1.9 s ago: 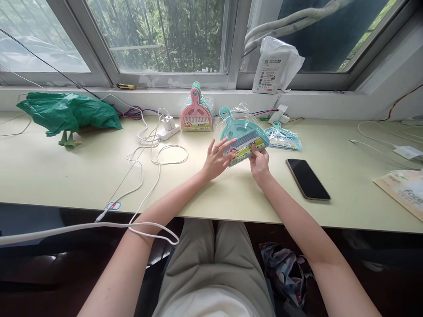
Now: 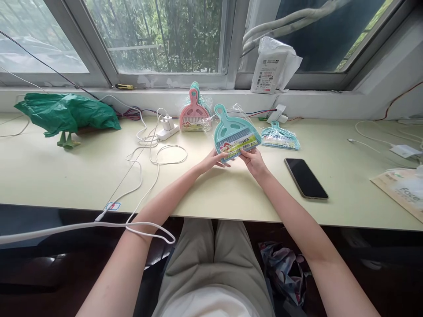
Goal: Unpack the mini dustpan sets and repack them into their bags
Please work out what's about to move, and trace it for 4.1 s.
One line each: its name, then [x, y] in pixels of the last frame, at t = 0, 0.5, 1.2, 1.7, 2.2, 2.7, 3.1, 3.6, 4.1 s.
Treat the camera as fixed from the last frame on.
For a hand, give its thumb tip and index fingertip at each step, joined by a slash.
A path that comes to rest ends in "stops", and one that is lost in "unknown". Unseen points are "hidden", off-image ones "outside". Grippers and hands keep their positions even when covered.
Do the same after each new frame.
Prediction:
teal dustpan set in clear bag: [235, 136] [235, 135] [228, 140] [235, 134] [236, 136] [228, 138] [223, 139] [227, 141] [229, 146]
left hand: [231, 154]/[232, 150] [225, 146]/[227, 135] [203, 131]/[225, 135] [222, 143]/[230, 143] [227, 152]/[228, 148] unknown

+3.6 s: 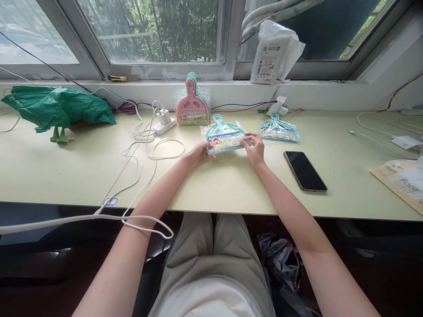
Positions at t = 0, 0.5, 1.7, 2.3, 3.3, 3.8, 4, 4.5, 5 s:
teal dustpan set in clear bag: [225, 135] [228, 139] [233, 136] [233, 135] [232, 136] [258, 137] [273, 133] [276, 125] [275, 124]
left hand: [214, 147]/[218, 146] [217, 151]/[222, 146] [227, 154]/[226, 138] [222, 142]/[223, 144] [218, 147]/[220, 138] [218, 150]/[222, 147] [219, 151]/[222, 151] stops
right hand: [242, 140]/[242, 142] [244, 143]/[245, 135] [248, 146]/[252, 134] [247, 146]/[250, 135] [234, 149]/[244, 133] [269, 142]/[269, 127] [283, 140]/[285, 128] [283, 134]/[296, 124] [285, 134]/[292, 125]

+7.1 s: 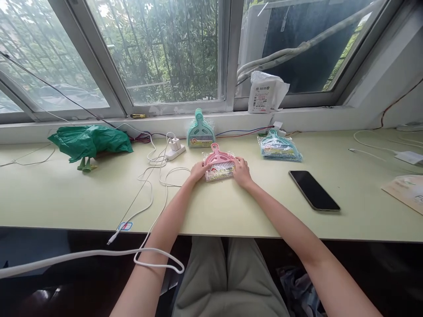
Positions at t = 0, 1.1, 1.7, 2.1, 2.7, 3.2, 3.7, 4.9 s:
pink mini dustpan: [219, 163] [215, 152] [222, 158] [222, 162] [216, 169] [218, 168] [226, 162] [225, 164]
pink brush with white bristles: [219, 166] [216, 155] [224, 159] [222, 163] [218, 169] [219, 169] [227, 164] [226, 167]
colorful paper label card: [219, 173] [218, 161] [228, 165] [227, 167] [224, 171] [225, 169] [232, 166] [261, 156]
clear plastic bag: [221, 161] [217, 149] [223, 151] [220, 154] [211, 162] [205, 163] [182, 156] [182, 169]
left hand: [213, 164]/[209, 169] [208, 157]/[207, 155] [209, 155]/[213, 163] [205, 156]/[206, 160] [200, 153]/[198, 156] [192, 156]/[192, 156] [169, 160]/[162, 153] [214, 157]/[216, 155]
right hand: [237, 170]/[230, 161] [226, 167]/[223, 169] [232, 162]/[237, 159] [231, 163]/[235, 159] [226, 166]/[229, 161] [228, 165]/[229, 161] [235, 163]/[238, 159] [264, 156]/[261, 155]

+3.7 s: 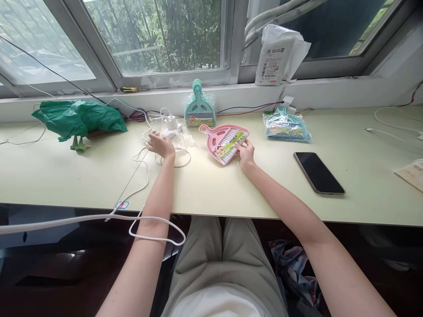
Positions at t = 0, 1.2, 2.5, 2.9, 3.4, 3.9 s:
pink mini dustpan: [225, 142] [224, 144] [230, 151] [232, 151] [232, 152] [230, 157]
pink brush with white bristles: [226, 144] [225, 147] [225, 154] [228, 156] [228, 157] [231, 154]
colorful paper label card: [232, 146] [265, 136] [265, 149] stops
clear plastic bag: [177, 135] [176, 150] stops
left hand: [164, 140]/[156, 132] [212, 136]/[215, 134] [219, 142]/[222, 144] [223, 143]/[226, 139] [223, 142]/[228, 145] [222, 141]/[224, 150]
right hand: [235, 143]/[239, 139] [268, 135]/[264, 135] [225, 146]/[226, 145] [227, 143]/[233, 140] [230, 144]/[235, 146] [230, 144]/[234, 149]

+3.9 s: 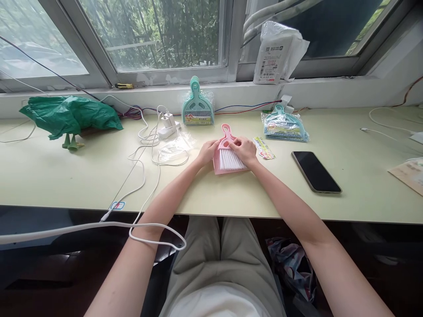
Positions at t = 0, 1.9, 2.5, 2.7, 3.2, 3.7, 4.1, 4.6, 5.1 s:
pink mini dustpan: [229, 156] [218, 150] [217, 156] stops
pink brush with white bristles: [229, 153] [268, 136] [249, 156] [249, 157] [249, 157] [253, 156] [253, 156] [250, 157] [249, 156]
left hand: [220, 140]/[222, 149] [203, 139]/[205, 146] [203, 146]/[203, 149] [203, 146]/[204, 149] [201, 141]/[201, 147] [186, 128]/[190, 136] [186, 129]/[191, 137] [200, 142]/[198, 146] [204, 146]/[198, 150]
right hand: [229, 143]/[233, 148] [273, 128]/[263, 134] [251, 144]/[251, 147] [252, 144]/[252, 147] [254, 143]/[253, 146] [274, 136]/[268, 139] [267, 139]/[262, 142] [246, 150]/[252, 150] [247, 147]/[251, 146]

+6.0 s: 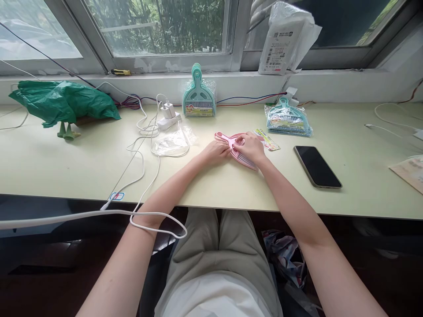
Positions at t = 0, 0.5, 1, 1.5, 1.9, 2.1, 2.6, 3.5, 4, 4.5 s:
pink mini dustpan: [239, 153] [240, 151] [240, 151] [240, 152] [240, 152] [241, 152] [242, 152] [241, 152] [237, 154] [228, 153]
pink brush with white bristles: [239, 151] [241, 152] [241, 152] [242, 153] [242, 153] [242, 153] [243, 153] [242, 153] [238, 155] [229, 156]
left hand: [231, 149]/[227, 156] [218, 145]/[223, 143] [217, 145]/[223, 144] [217, 144]/[222, 145] [217, 146]/[222, 146] [220, 146]/[226, 144] [218, 146]/[226, 145] [219, 147]/[225, 147] [221, 141]/[225, 142] [215, 127]/[214, 123]

